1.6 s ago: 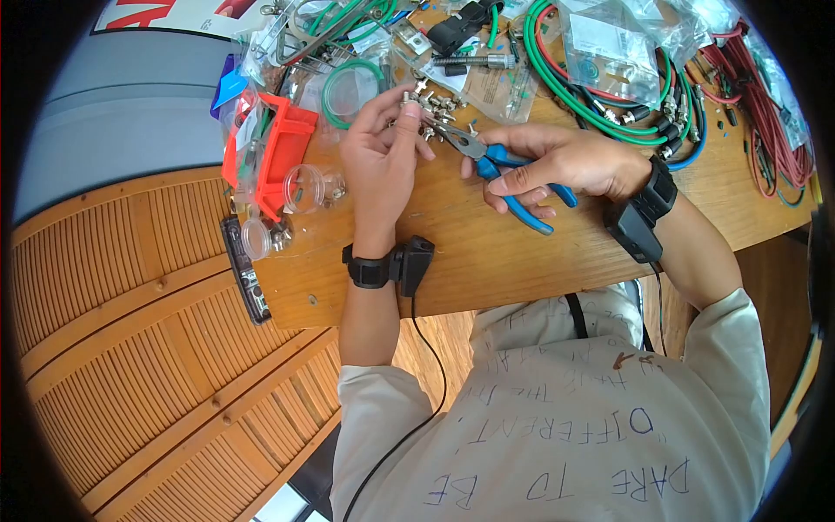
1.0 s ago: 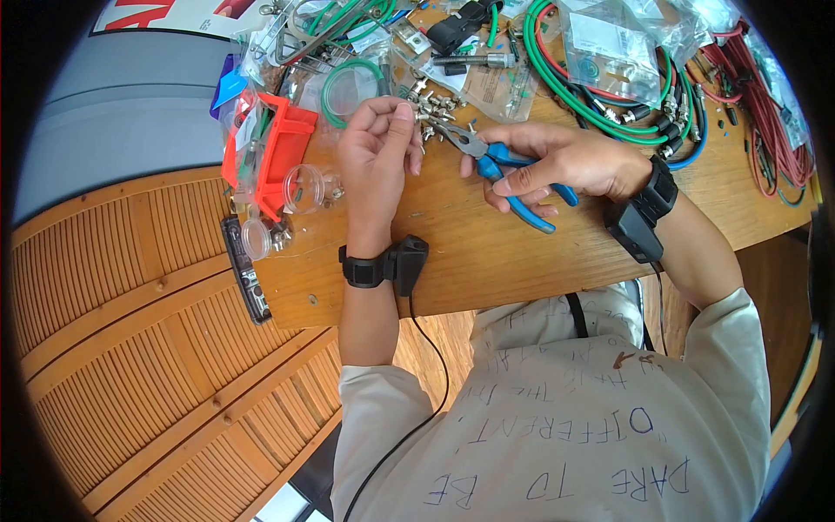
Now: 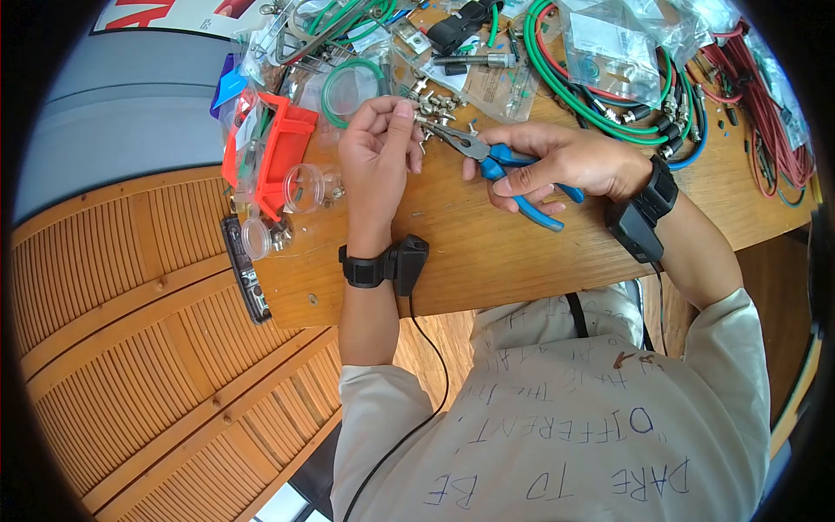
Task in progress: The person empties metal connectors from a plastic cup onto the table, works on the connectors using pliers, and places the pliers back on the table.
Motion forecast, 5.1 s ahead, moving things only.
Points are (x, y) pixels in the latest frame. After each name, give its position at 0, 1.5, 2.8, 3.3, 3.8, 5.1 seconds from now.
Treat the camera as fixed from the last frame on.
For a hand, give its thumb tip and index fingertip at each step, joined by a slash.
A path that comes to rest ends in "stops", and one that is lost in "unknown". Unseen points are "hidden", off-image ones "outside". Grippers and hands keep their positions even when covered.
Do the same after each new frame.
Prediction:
small metal connector: (417, 116) (411, 112) (416, 114) (418, 114) (418, 114) (401, 111)
left hand: (403, 104)/(415, 104) (395, 102)/(409, 102) (402, 103)/(415, 103) (404, 103)/(415, 102) (405, 104)/(416, 103) (389, 107)/(404, 87)

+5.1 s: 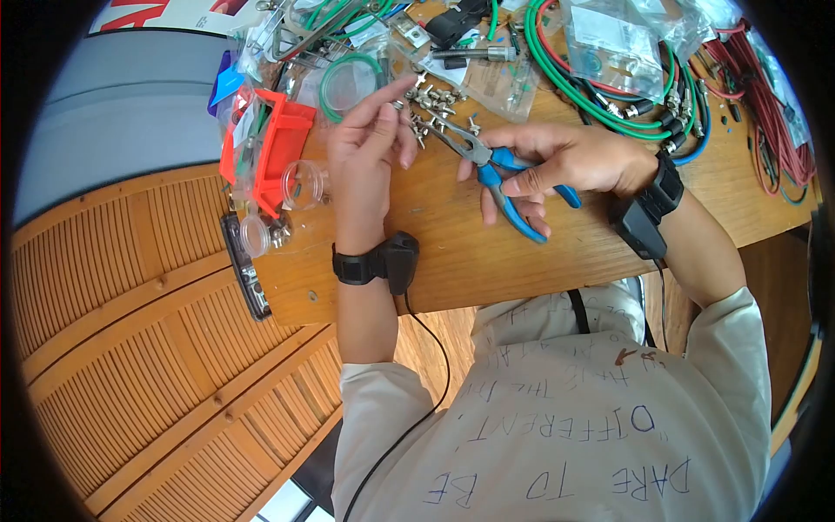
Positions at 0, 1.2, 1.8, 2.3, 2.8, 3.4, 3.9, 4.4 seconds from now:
blue-handled pliers: (489, 162) (486, 146) (490, 145) (489, 145) (490, 146) (488, 152) (491, 152) (488, 145)
small metal connector: (399, 106) (389, 104) (295, 189) hidden hidden hidden hidden hidden
small metal connector: hidden hidden hidden hidden (397, 99) (418, 96) (425, 93) (410, 99)
left hand: (387, 101)/(403, 81) (394, 99)/(404, 84) (302, 193)/(291, 183) (391, 147)/(385, 130) (402, 109)/(398, 88) (409, 94)/(423, 74) (419, 98)/(428, 73) (390, 94)/(407, 87)
right hand: (505, 191)/(465, 180) (495, 170)/(465, 165) (500, 174)/(471, 164) (502, 173)/(472, 163) (505, 176)/(472, 165) (504, 181)/(468, 172) (503, 181)/(474, 175) (500, 175)/(471, 166)

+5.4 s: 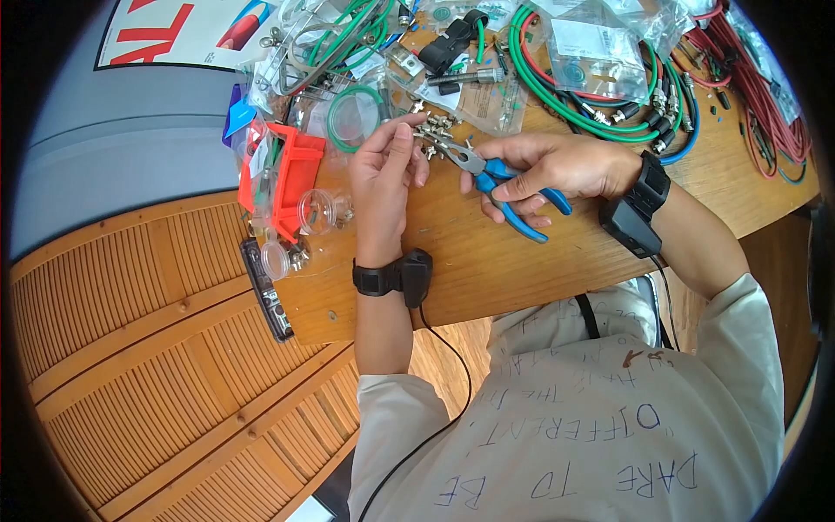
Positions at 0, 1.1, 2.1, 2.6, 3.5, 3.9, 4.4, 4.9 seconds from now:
left hand: (402, 125)/(422, 117) (393, 125)/(407, 115) (405, 125)/(414, 117) (409, 127)/(418, 118) (425, 131)/(430, 120) (404, 125)/(407, 119) stops

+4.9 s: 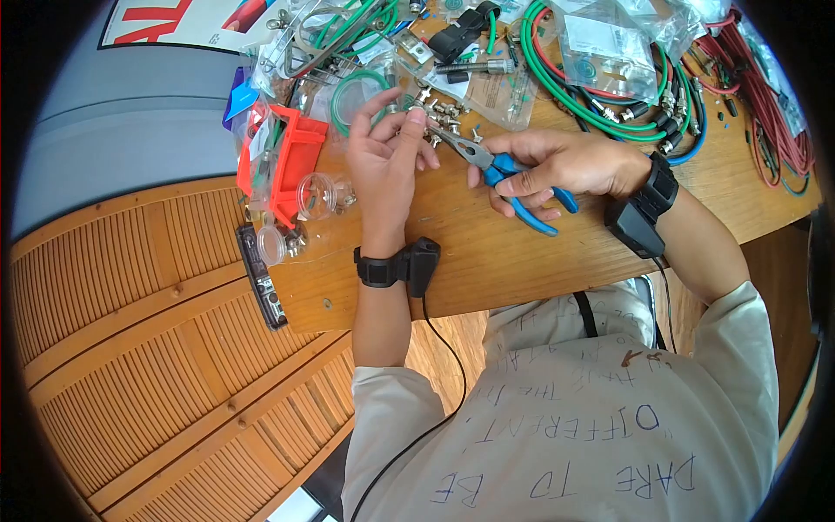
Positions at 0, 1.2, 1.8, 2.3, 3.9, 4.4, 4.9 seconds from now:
small metal connector: (427, 120) (424, 115) (426, 115) (428, 115) hidden hidden (444, 120)
left hand: (418, 111)/(416, 96) (412, 110)/(431, 102) stops

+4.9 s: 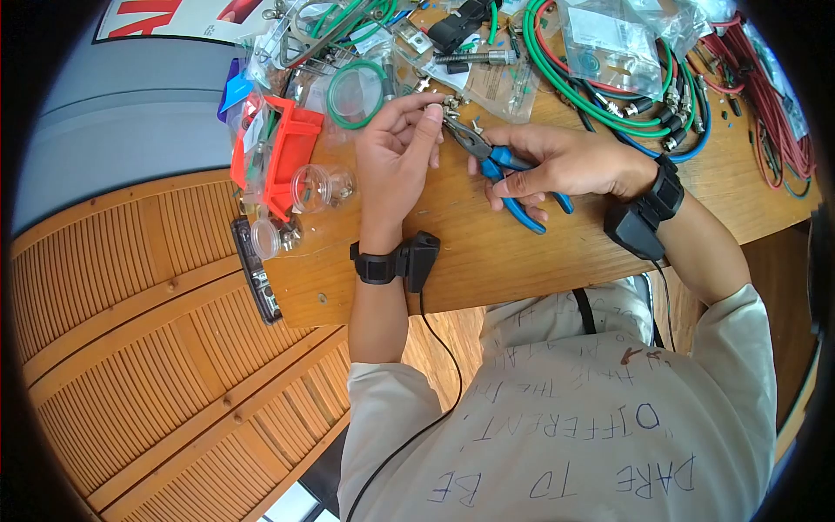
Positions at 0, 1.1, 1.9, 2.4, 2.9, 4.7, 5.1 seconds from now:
small metal connector: (444, 111) (427, 102) (435, 110) (427, 111) (426, 112) (421, 106) (421, 106)
left hand: (435, 109)/(441, 96) (416, 104)/(425, 93) (429, 107)/(441, 96) (416, 105)/(427, 98) (415, 105)/(428, 105) (424, 105)/(431, 93) (425, 105)/(431, 93)

